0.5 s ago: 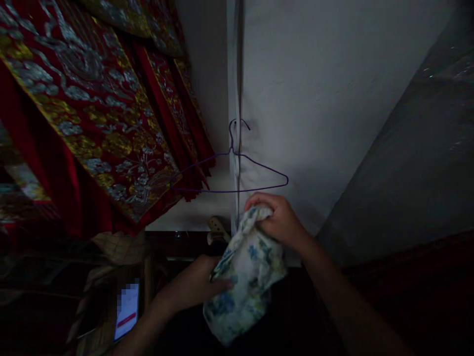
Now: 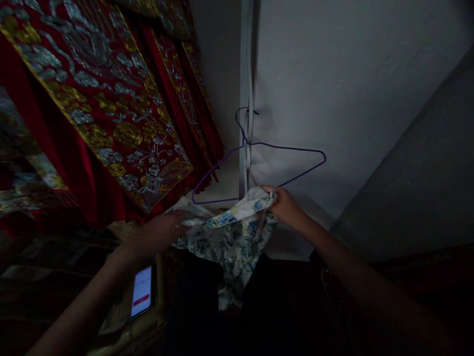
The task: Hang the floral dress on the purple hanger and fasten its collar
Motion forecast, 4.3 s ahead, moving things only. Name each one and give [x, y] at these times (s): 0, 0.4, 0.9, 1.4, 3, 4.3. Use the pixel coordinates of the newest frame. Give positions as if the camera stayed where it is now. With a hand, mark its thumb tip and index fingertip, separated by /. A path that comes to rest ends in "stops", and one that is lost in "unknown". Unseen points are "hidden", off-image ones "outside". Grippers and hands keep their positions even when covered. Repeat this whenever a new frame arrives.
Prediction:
white and blue floral dress: [233, 240] [239, 235] [252, 213] [247, 213] [233, 233] [232, 222]
purple wire hanger: [253, 166] [254, 164] [246, 159] [241, 161] [266, 179] [252, 170]
left hand: [190, 224]/[192, 226] [209, 169]/[213, 161] [196, 156]/[200, 154] [199, 157]/[200, 152] unknown
right hand: [261, 202]/[261, 205] [274, 202]/[268, 172] [306, 176]/[305, 187] unknown

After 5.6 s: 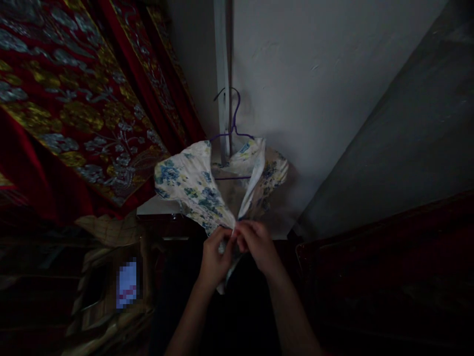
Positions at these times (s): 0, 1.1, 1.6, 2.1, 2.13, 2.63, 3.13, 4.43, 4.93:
white and blue floral dress: [222, 203] [219, 196] [231, 226] [219, 256] [220, 257] [218, 227] [226, 231] hidden [232, 206]
purple wire hanger: [231, 155] [226, 154] [221, 153] [236, 148] [236, 148] [224, 148] [246, 159] hidden [235, 151]
left hand: [234, 238]/[238, 242] [137, 153]/[148, 156] [188, 227]/[194, 230] [218, 236]/[228, 224] [211, 233]/[221, 215] [185, 234]/[185, 229] [180, 228]/[186, 228] unknown
right hand: [236, 219]/[236, 233] [233, 199]/[233, 214] [237, 230]/[238, 245] unknown

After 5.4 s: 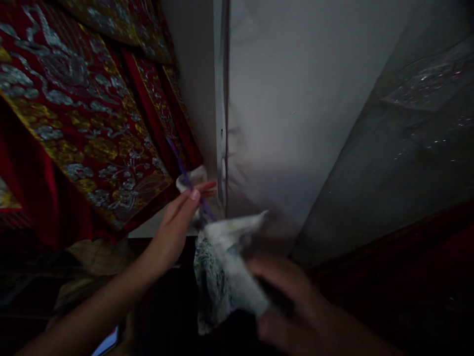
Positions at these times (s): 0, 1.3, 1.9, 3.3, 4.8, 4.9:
white and blue floral dress: [224, 265] [229, 225] [226, 220] [225, 218] [204, 223] [212, 225]
purple wire hanger: [196, 196] [224, 183] [223, 179] [223, 179] [210, 179] [213, 179]
left hand: [199, 193]/[212, 188] [222, 255]/[216, 264] [229, 275]/[224, 266] [229, 275]/[232, 285] [141, 202]/[145, 196] [153, 221]/[157, 217]
right hand: [259, 296]/[236, 260] [294, 175]/[289, 185] [236, 275]/[236, 274] [228, 265]/[230, 284] [216, 237]/[222, 248] [211, 252]/[217, 266]

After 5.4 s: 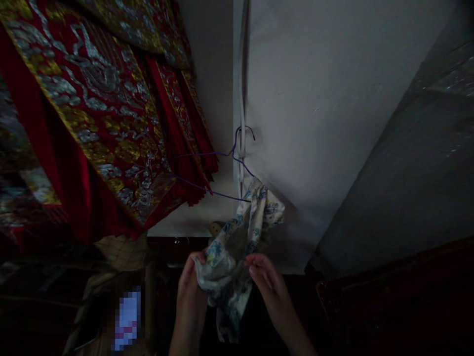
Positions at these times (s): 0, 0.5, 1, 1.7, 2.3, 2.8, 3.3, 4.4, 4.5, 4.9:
white and blue floral dress: [237, 252] [248, 304] [224, 257] [226, 246] [244, 228] [240, 226] [237, 225] [192, 280] [219, 242] [224, 228]
purple wire hanger: [224, 174] [239, 177] [239, 177] [244, 185] [241, 175] [241, 175] [240, 175] [219, 221] [245, 195] [242, 175]
left hand: [203, 265]/[204, 267] [247, 267]/[248, 241] [198, 269]/[194, 275] [196, 196]/[196, 194] [210, 176]/[212, 175] unknown
right hand: [251, 264]/[246, 264] [240, 311]/[234, 278] [248, 197]/[242, 188] [258, 219]/[260, 224] [292, 187]/[296, 175] unknown

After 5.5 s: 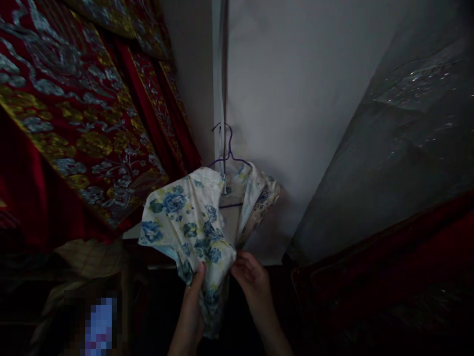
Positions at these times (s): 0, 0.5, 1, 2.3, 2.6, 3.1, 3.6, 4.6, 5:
white and blue floral dress: [209, 227] [206, 231] [204, 231] [219, 223] [216, 225] [215, 225] [216, 222] [220, 222] [208, 220]
purple wire hanger: [230, 181] [226, 177] [226, 177] [226, 177] [226, 177] [226, 177] [226, 177] [226, 177] [219, 179]
left hand: [203, 262]/[206, 255] [203, 268]/[206, 260] [187, 264]/[181, 257] [221, 288]/[223, 298] [225, 292]/[228, 302] [227, 294]/[230, 304] [232, 286]/[233, 296] [213, 176]/[213, 180] [140, 198]/[145, 203]
right hand: [230, 267]/[231, 258] [226, 271]/[226, 275] [235, 264]/[233, 268] [233, 205]/[234, 202] [223, 217]/[228, 216] [224, 212]/[227, 222] [236, 175]/[233, 184] [225, 204]/[230, 213] [217, 247]/[224, 260]

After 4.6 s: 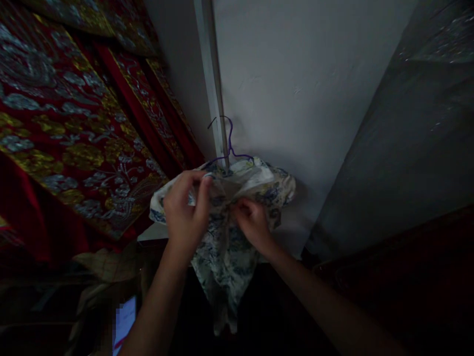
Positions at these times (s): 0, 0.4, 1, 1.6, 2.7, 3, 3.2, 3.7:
white and blue floral dress: [224, 227] [214, 224] [235, 259] [226, 280] [238, 262] [218, 276] [227, 259] [236, 248]
purple wire hanger: [230, 172] [220, 179] [215, 179] [222, 175] [222, 175] [222, 175] [231, 178] [242, 182]
left hand: [209, 178]/[211, 182] [143, 207]/[148, 211] [209, 241]/[211, 250] [218, 241]/[223, 248] [192, 271]/[202, 258] [187, 281]/[200, 267] [193, 285]/[200, 282] [168, 215]/[185, 204]
right hand: [230, 206]/[236, 215] [224, 254]/[234, 268] [253, 271]/[255, 287] [235, 274]/[237, 287] [268, 209]/[267, 201] unknown

